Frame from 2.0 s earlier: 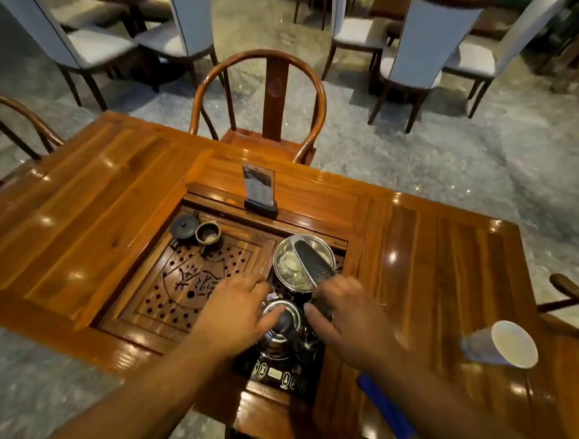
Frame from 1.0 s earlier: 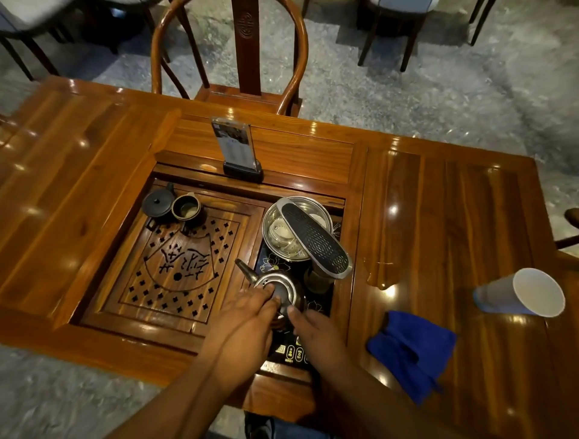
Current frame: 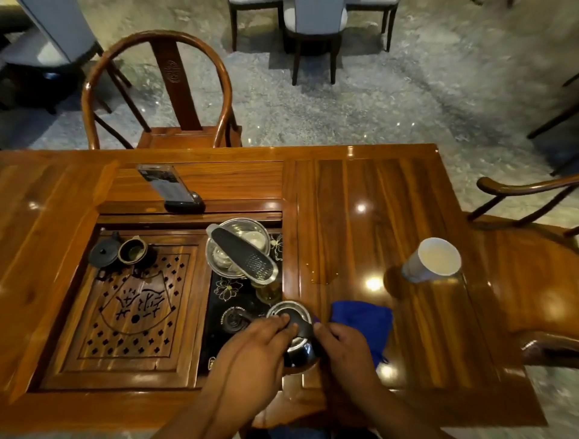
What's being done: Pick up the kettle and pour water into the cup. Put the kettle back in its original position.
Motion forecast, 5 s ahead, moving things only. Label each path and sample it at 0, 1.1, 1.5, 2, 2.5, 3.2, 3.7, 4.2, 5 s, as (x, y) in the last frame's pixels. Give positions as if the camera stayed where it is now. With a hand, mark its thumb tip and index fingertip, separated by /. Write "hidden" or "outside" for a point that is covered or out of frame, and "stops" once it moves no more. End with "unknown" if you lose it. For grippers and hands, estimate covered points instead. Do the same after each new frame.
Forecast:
stainless steel kettle with black handle: (292, 333) (495, 307) (549, 308) (560, 297) (560, 285) (557, 270) (557, 260) (561, 258) (564, 257)
left hand: (280, 367)/(296, 333) (485, 310)/(522, 287) (530, 308)/(563, 275) (531, 305)/(552, 258) (519, 302)/(534, 249) (509, 299)/(516, 241) (510, 293)/(510, 236) (513, 291)/(511, 234) (515, 293)/(512, 234)
right hand: (313, 321)/(320, 350) (537, 312)/(502, 332) outside/(562, 329) (569, 262)/(564, 298) (550, 250)/(569, 279) (538, 234)/(561, 258) (526, 223)/(557, 247) (527, 220)/(558, 244) (525, 220)/(560, 242)

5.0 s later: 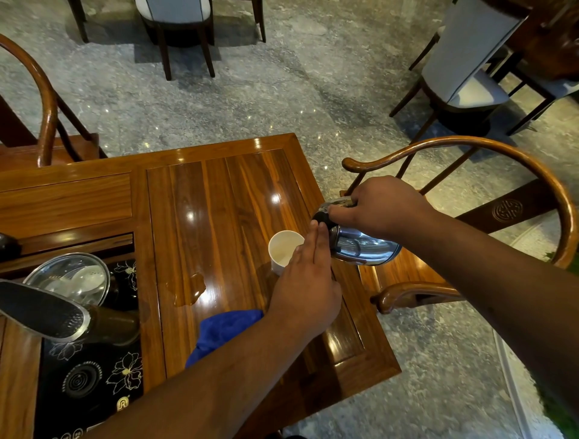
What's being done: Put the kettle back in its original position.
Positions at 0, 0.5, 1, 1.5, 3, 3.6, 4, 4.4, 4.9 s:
stainless steel kettle with black handle: (360, 235) (360, 233) (358, 231) (356, 232) (183, 358) (63, 405) (22, 402) (29, 391) (46, 377)
left hand: (334, 276)/(321, 221) (334, 275)/(320, 219) (334, 273)/(318, 216) (332, 274)/(320, 219) (151, 381)/(166, 351) outside/(37, 407) outside outside/(6, 394) (16, 431)/(24, 383)
right hand: (326, 206)/(361, 220) (324, 205)/(361, 219) (320, 204)/(359, 218) (325, 205)/(357, 219) (189, 337)/(217, 355) (62, 387)/(100, 403) (19, 396)/(64, 407) (25, 387)/(65, 400) (51, 377)/(76, 391)

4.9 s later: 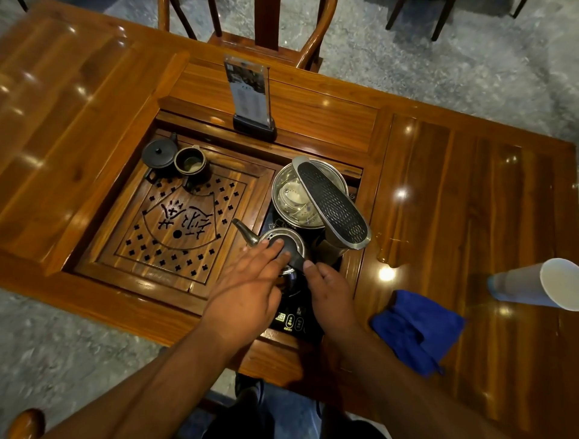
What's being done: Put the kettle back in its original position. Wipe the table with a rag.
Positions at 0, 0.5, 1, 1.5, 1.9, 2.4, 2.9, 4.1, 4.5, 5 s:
blue cloth rag: (418, 330) (418, 330) (418, 330) (413, 327) (464, 337) (465, 269) (419, 256) (446, 253) (435, 298) (450, 272)
left hand: (274, 288)/(285, 254) (272, 299)/(284, 267) (323, 312)/(324, 302) (368, 327)/(370, 307) (378, 325)/(368, 291) (375, 329)/(367, 293) (373, 329)/(367, 293) (371, 330)/(367, 296) (370, 329)/(363, 302) (370, 328)/(363, 303)
right hand: (306, 263)/(301, 283) (300, 274)/(299, 293) (337, 294)/(341, 302) (411, 328)/(415, 319) (485, 304)/(472, 319) (485, 216)/(476, 226) (378, 265)/(360, 258) (407, 238)/(394, 227) (390, 311)/(374, 293) (404, 261)/(389, 246)

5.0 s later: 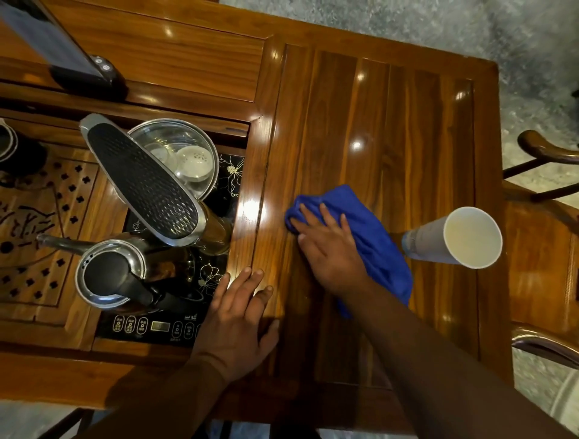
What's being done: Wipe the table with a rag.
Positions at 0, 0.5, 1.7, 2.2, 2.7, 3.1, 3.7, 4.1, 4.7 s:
blue cloth rag: (355, 240) (357, 315) (349, 293) (348, 299) (417, 278) (393, 212) (353, 182) (348, 157) (373, 117)
left hand: (272, 319)/(264, 290) (270, 316)/(263, 295) (284, 315)/(304, 293) (330, 310)/(312, 279) (324, 244)/(359, 293) (319, 122)/(326, 138) outside/(199, 54) (193, 98)/outside (195, 19)/(145, 50)
right hand: (302, 235)/(291, 218) (307, 345)/(290, 324) (290, 337)/(309, 313) (371, 283)/(350, 272) (519, 199)/(434, 174) (470, 226)/(494, 136) (508, 168)/(524, 102) (518, 190)/(558, 65) (551, 106)/(551, 166)

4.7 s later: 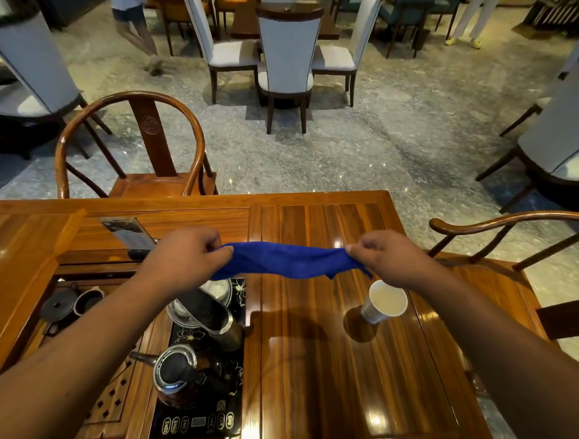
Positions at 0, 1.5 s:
blue cloth rag: (289, 261) (303, 324)
left hand: (234, 247)/(221, 258) (291, 327)/(277, 320)
right hand: (345, 245)/(355, 262) (316, 331)/(316, 316)

